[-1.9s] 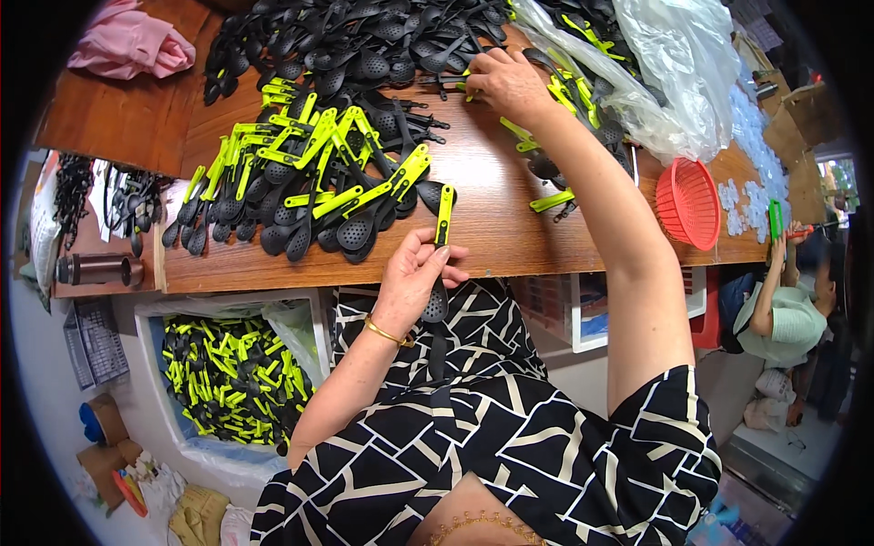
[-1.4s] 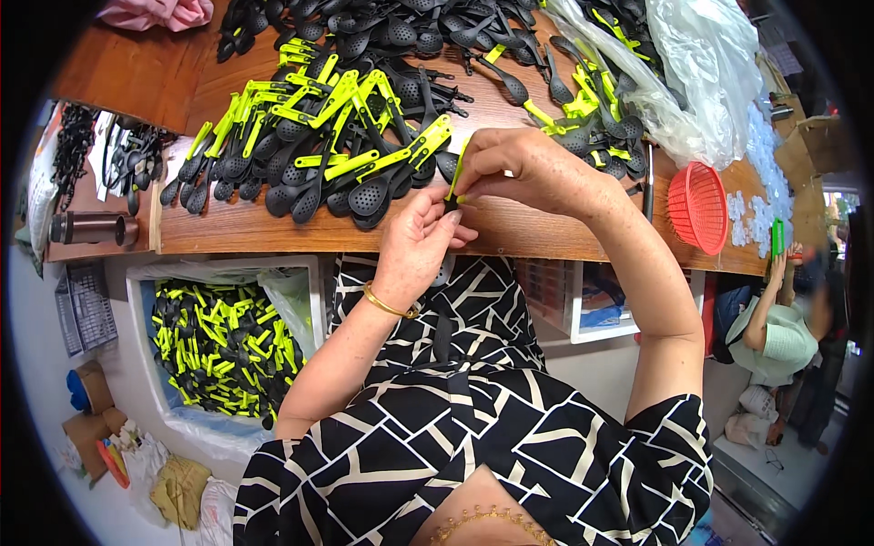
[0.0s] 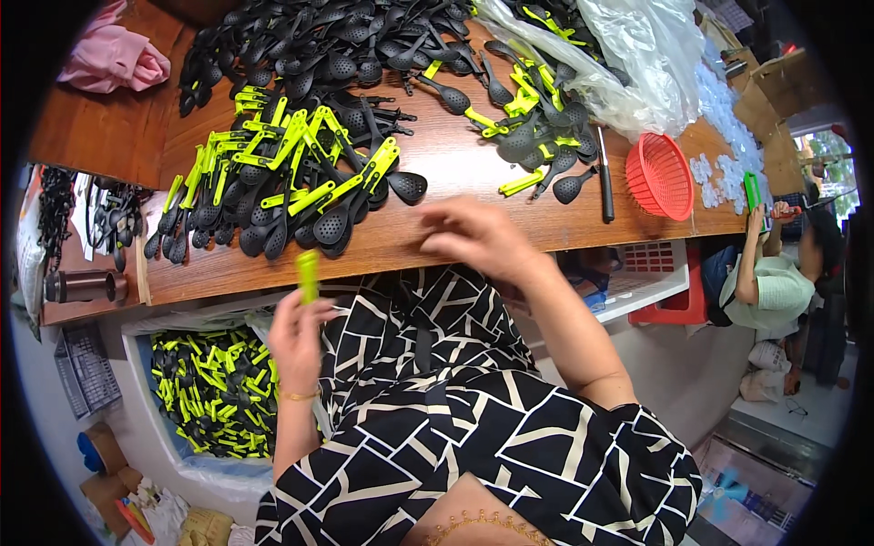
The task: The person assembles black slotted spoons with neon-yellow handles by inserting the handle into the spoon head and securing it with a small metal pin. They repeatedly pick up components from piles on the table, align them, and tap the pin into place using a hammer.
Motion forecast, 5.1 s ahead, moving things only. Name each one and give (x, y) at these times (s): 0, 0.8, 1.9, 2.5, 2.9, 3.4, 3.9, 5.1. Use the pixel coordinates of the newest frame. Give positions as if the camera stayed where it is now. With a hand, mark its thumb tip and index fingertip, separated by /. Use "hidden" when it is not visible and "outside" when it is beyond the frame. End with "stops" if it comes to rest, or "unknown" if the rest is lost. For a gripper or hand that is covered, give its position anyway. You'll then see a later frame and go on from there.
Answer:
black slotted spoon head: (448, 96) (448, 96) (463, 141) (454, 168) (440, 202) (418, 309) (419, 303) (361, 191)
neon-yellow handle: (482, 121) (484, 141) (500, 153) (496, 162) (480, 188) (425, 235) (422, 241) (405, 150)
left hand: (309, 306)/(309, 288) (232, 333)/(230, 322) (463, 146)/(467, 142) (462, 177)/(469, 160) (459, 207)/(465, 189) (424, 281)/(428, 274) (423, 275)/(428, 266) (381, 184)/(376, 172)
right hand: (430, 241)/(421, 221) (494, 128)/(499, 125) (513, 159)/(509, 144) (510, 167)/(501, 154) (496, 188)/(487, 176) (433, 273)/(428, 254) (422, 268)/(417, 242) (570, 35)/(566, 28)

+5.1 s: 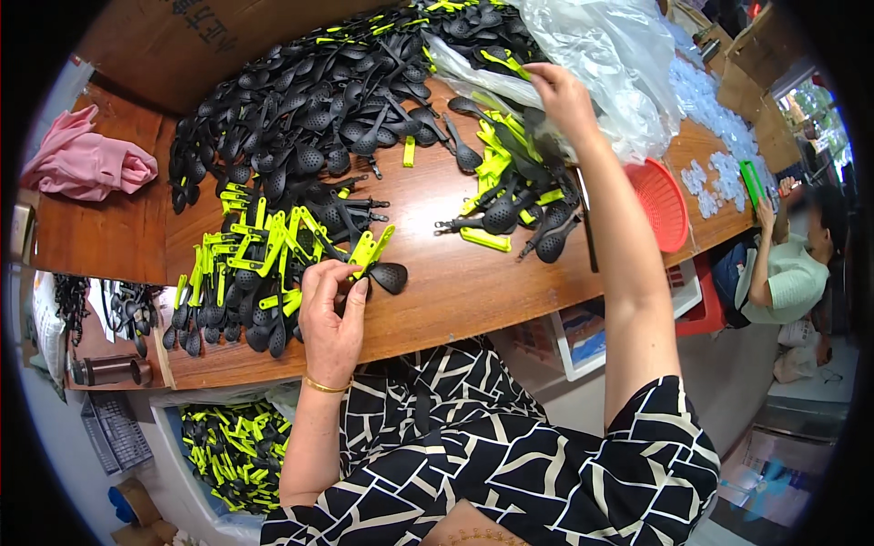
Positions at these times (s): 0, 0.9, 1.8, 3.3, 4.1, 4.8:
neon-yellow handle: (380, 246) (361, 247) (358, 232) stops
left hand: (362, 283)/(356, 272) (350, 282)/(344, 271) (440, 332)/(443, 315) (430, 333)/(434, 316) stops
right hand: (532, 76)/(528, 68) (534, 46)/(544, 44) (510, 79)/(496, 62) (511, 73)/(499, 70) (535, 49)/(537, 47) (542, 84)/(558, 72)

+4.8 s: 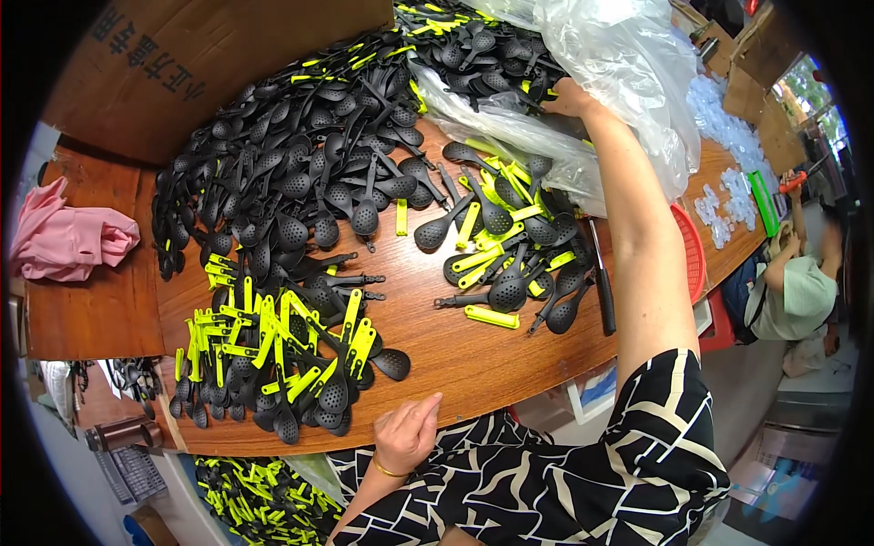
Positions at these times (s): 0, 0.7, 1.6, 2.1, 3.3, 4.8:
large clear plastic bag: (621, 89) (621, 89) (621, 89) (632, 81) (618, 77) (578, 59)
right hand: (540, 110)/(556, 94) (492, 158)/(502, 146) (560, 125)/(525, 102) (564, 93)/(557, 89) (531, 105)/(551, 102) (463, 116)/(484, 91)

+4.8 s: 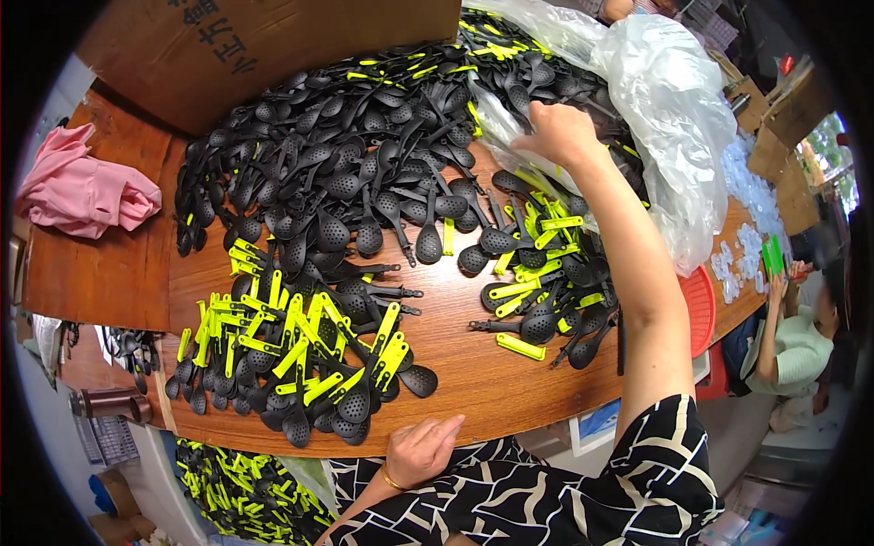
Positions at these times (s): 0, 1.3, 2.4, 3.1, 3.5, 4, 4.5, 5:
large clear plastic bag: (653, 123) (660, 133) (660, 143) stops
neon-yellow handle: hidden (502, 122) (502, 122) (502, 122) (502, 122) (502, 122) (487, 139) (496, 162)
right hand: (518, 146)/(541, 125) (598, 149)/(594, 136) (524, 165)/(528, 156) (501, 199)/(489, 189) (552, 149)/(546, 144) (575, 157)/(570, 146) (498, 141)/(494, 133) (506, 161)/(501, 153)

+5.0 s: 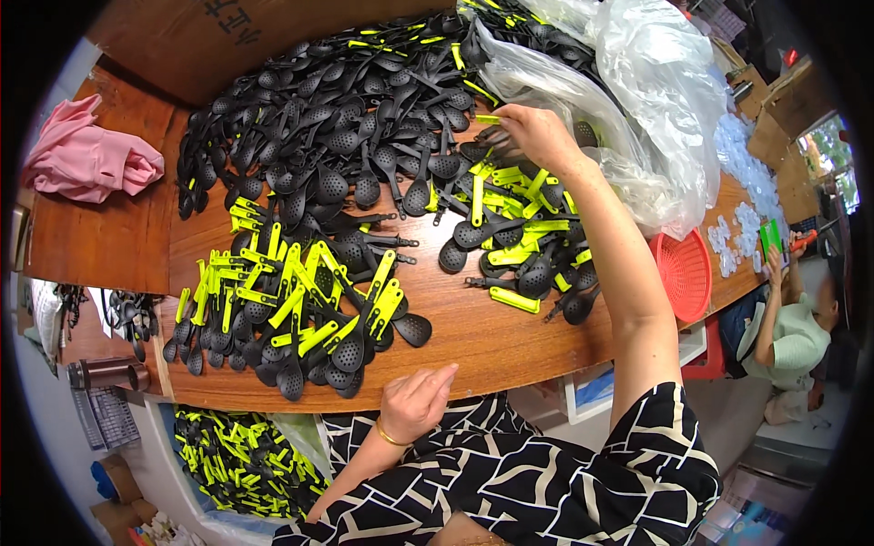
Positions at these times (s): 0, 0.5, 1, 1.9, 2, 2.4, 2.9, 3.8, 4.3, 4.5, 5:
large clear plastic bag: (646, 109) (664, 112) (665, 109) (686, 98) (686, 94) (680, 101) (677, 104) (682, 110) (661, 101) stops
left hand: (446, 379)/(453, 368) (445, 371)/(451, 363) (454, 372)/(460, 363) (603, 158)/(608, 145) (590, 151)/(600, 146) (510, 150)/(502, 150) (500, 164)/(500, 144) (665, 49)/(663, 47) (607, 144)/(611, 104) (609, 115)/(599, 108) (619, 53)/(619, 63)
right hand: (503, 122)/(498, 116) (585, 119)/(581, 112) (602, 120)/(596, 112) (637, 102)/(627, 85) (634, 98)/(624, 80) (628, 114)/(621, 105) (634, 120)/(627, 110) (611, 183)/(609, 184) (644, 147)/(636, 133) (650, 144)/(644, 129) (583, 131)/(585, 132)

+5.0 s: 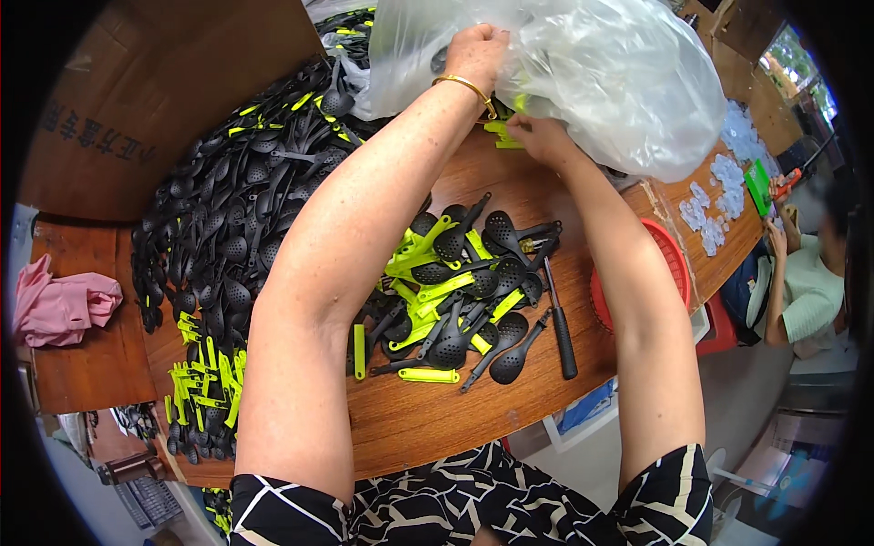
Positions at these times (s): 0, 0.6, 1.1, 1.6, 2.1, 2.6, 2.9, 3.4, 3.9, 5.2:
large clear plastic bag: (580, 75) (571, 83) (569, 121) stops
black slotted spoon head: hidden hidden hidden hidden hidden (370, 418) (373, 432) (373, 430) (365, 428) (381, 439)
neon-yellow handle: hidden hidden hidden hidden hidden (455, 250) (441, 285) (412, 391) (400, 407) (398, 419)
left hand: (509, 31)/(515, 43) (517, 89)/(502, 92) (325, 250)/(335, 223) (445, 354)/(410, 307) (362, 416)/(337, 382) (373, 421)/(385, 397) (373, 425)/(380, 400) (381, 432)/(382, 421) (365, 432)/(370, 424) (387, 443)/(393, 435)
right hand: (507, 135)/(511, 133) (457, 163)/(456, 156) (383, 218)/(379, 210) (434, 253)/(430, 242) (409, 340)/(396, 323) (442, 260)/(444, 246) (436, 298)/(429, 281) (405, 404)/(405, 391) (402, 415)/(393, 411) (473, 379)/(471, 372)

